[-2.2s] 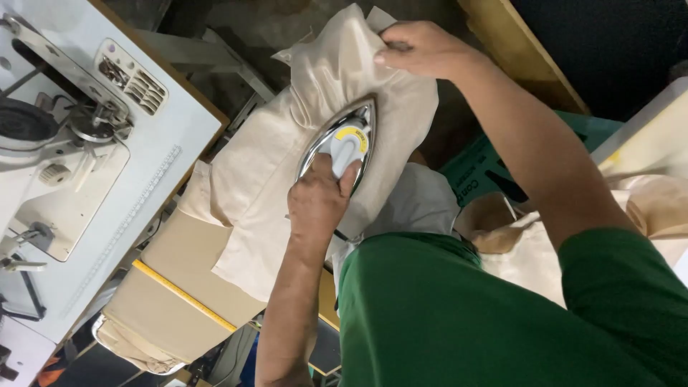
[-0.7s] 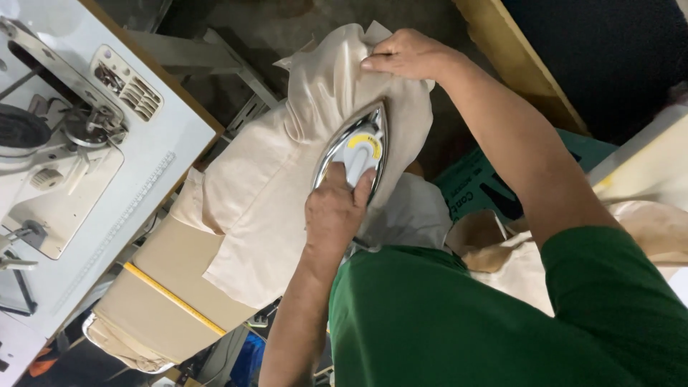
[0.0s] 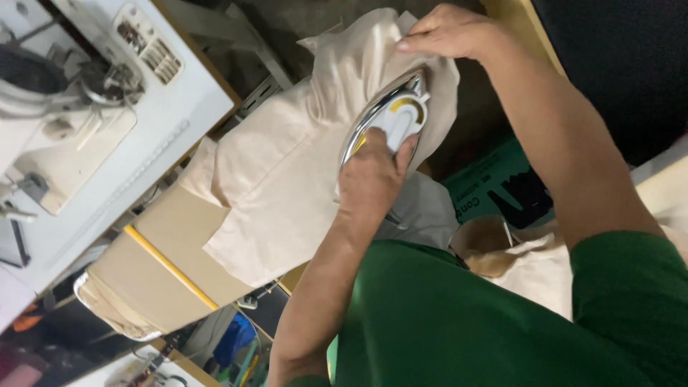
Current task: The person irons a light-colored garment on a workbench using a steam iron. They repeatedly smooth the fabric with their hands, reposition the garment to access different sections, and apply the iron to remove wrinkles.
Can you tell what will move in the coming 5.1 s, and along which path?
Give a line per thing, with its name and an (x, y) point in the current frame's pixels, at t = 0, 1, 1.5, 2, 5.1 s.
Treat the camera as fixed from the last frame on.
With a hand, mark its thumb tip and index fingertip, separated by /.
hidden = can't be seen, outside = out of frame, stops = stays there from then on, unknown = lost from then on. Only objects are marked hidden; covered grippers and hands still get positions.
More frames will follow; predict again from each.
chrome and white iron: (385, 129) (326, 172) (325, 184) (384, 139) (98, 314)
cream satin garment: (317, 151) (318, 143) (326, 136) (319, 153) (313, 161)
left hand: (414, 141)/(381, 146) (350, 184)/(320, 188) (346, 198)/(316, 193) (409, 156)/(379, 155) (114, 264)/(84, 263)
right hand: (394, 48)/(405, 40) (403, 40)/(420, 59) (403, 43)/(411, 47) (392, 45)/(397, 49) unknown

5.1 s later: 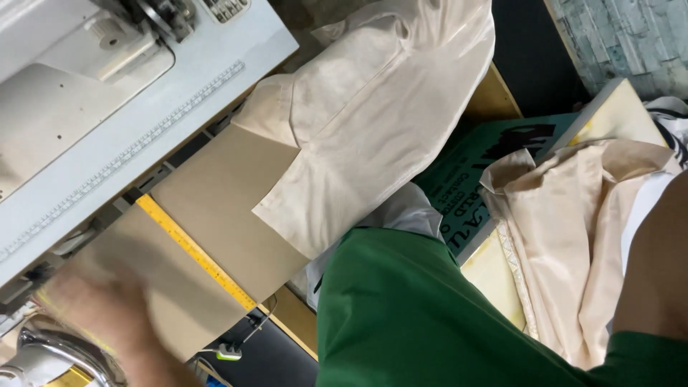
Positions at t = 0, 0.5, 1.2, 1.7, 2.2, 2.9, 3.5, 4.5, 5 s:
chrome and white iron: (59, 360) (59, 360) (59, 360) (59, 360) (59, 360) (59, 360) (59, 360) (59, 360) (89, 335)
cream satin garment: (371, 118) (382, 106) (389, 96) (396, 102) (406, 89) (403, 95) (411, 85) (381, 109) (373, 116)
left hand: (116, 267)/(75, 263) (287, 110)/(266, 100) (298, 152)/(292, 144) (304, 140)/(298, 136) (355, 151)/(329, 143) (319, 175)/(310, 156) (395, 136)/(369, 107) (207, 255)/(174, 244) unknown

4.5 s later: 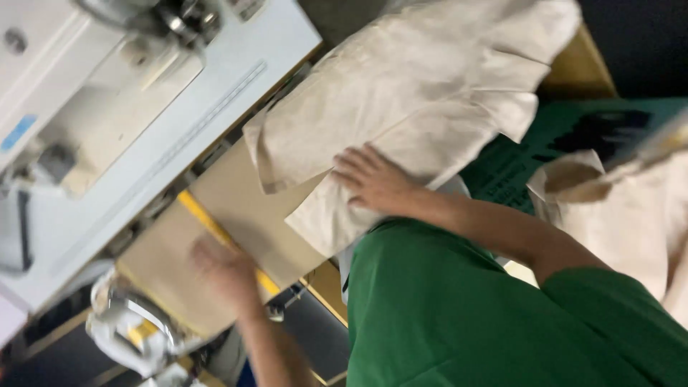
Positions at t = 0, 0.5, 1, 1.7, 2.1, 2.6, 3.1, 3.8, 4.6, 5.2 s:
chrome and white iron: (131, 328) (144, 313) (161, 294) (458, 56) (465, 53) (465, 47) (474, 36) (491, 25) (490, 12) outside
cream satin garment: (398, 108) (388, 117) (399, 114) (461, 101) (466, 94) (465, 98) (468, 89) (466, 89) (481, 76) (468, 76)
right hand: (349, 204)/(332, 175) (331, 207)/(317, 178) (367, 164)/(362, 141) (507, 64)/(525, 45) (505, 55)/(517, 30) (521, 44)/(530, 26) (534, 26)/outside (536, 24)/outside (550, 42)/outside (511, 61)/(536, 7)

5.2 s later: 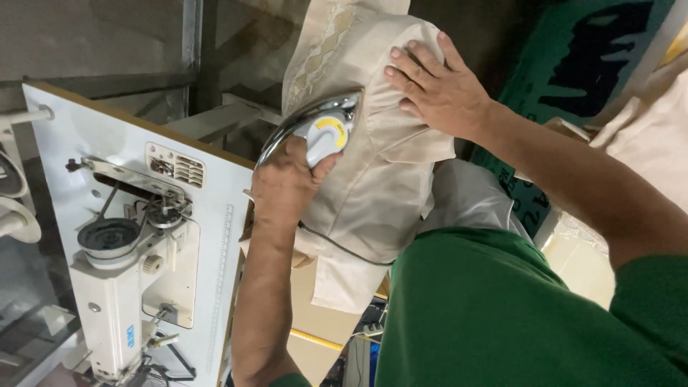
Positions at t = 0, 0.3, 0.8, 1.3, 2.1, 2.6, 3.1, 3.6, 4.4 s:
chrome and white iron: (312, 140) (311, 142) (318, 122) (319, 109) (322, 99) (327, 93) (338, 73) (320, 106) (333, 81)
cream satin garment: (363, 156) (365, 155) (366, 150) (368, 146) (384, 115) (381, 118) (379, 132) (380, 125) (390, 114)
left hand: (338, 159)/(294, 150) (335, 162)/(291, 153) (343, 146)/(299, 137) (340, 135)/(294, 121) (338, 124)/(293, 107) (346, 120)/(301, 109) (357, 102)/(309, 93) (339, 133)/(294, 118) (349, 110)/(306, 88)
right hand: (404, 104)/(384, 68) (405, 97)/(388, 70) (410, 98)/(398, 69) (399, 87)/(389, 45) (412, 42)/(428, 13) (426, 58)/(443, 7) (435, 96)/(428, 111) (423, 46)/(412, 16) (428, 45)/(420, 27)

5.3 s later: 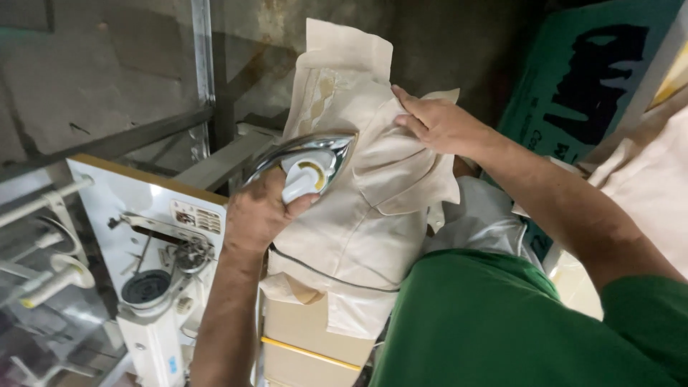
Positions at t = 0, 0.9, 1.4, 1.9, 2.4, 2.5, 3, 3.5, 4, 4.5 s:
chrome and white iron: (300, 174) (301, 197) (310, 259) (311, 233) (306, 211) (305, 199) (313, 161) (316, 149) (309, 233) (315, 231)
cream satin garment: (360, 188) (341, 218) (337, 215) (348, 221) (349, 217) (347, 212) (353, 207) (351, 208) (355, 227) (361, 229)
left hand: (314, 199)/(275, 188) (327, 213)/(288, 200) (336, 271)/(302, 269) (340, 247)/(304, 243) (334, 227)/(297, 224) (334, 218)/(294, 217) (337, 186)/(291, 177) (339, 168)/(294, 166) (332, 257)/(297, 245) (340, 251)/(302, 238)
right hand: (398, 117)/(396, 93) (370, 174)/(373, 149) (354, 162)/(328, 131) (373, 159)/(339, 139) (375, 158)/(366, 119) (377, 155)/(367, 118) (384, 155)/(383, 117) (387, 158)/(382, 116) (383, 169)/(363, 141) (383, 167)/(362, 142)

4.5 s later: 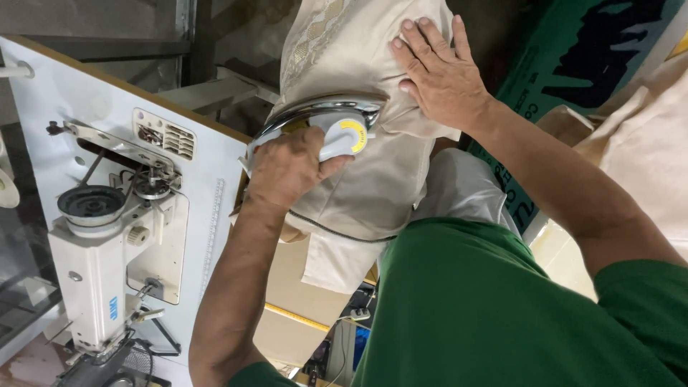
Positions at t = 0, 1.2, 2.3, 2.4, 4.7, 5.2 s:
chrome and white iron: (325, 135) (346, 50) (342, 44) (334, 69) hidden hidden
cream satin garment: (374, 145) (373, 127) (367, 131) (367, 133) (322, 203) (322, 203)
left hand: (350, 162)/(308, 144) (365, 75)/(317, 61) (357, 66)/(306, 58) (350, 94)/(302, 79) unknown
right hand: (403, 86)/(392, 41) (405, 84)/(410, 39) (441, 78)/(451, 82) (451, 61)/(469, 77) (462, 146)/(478, 123) (449, 161)/(467, 139)

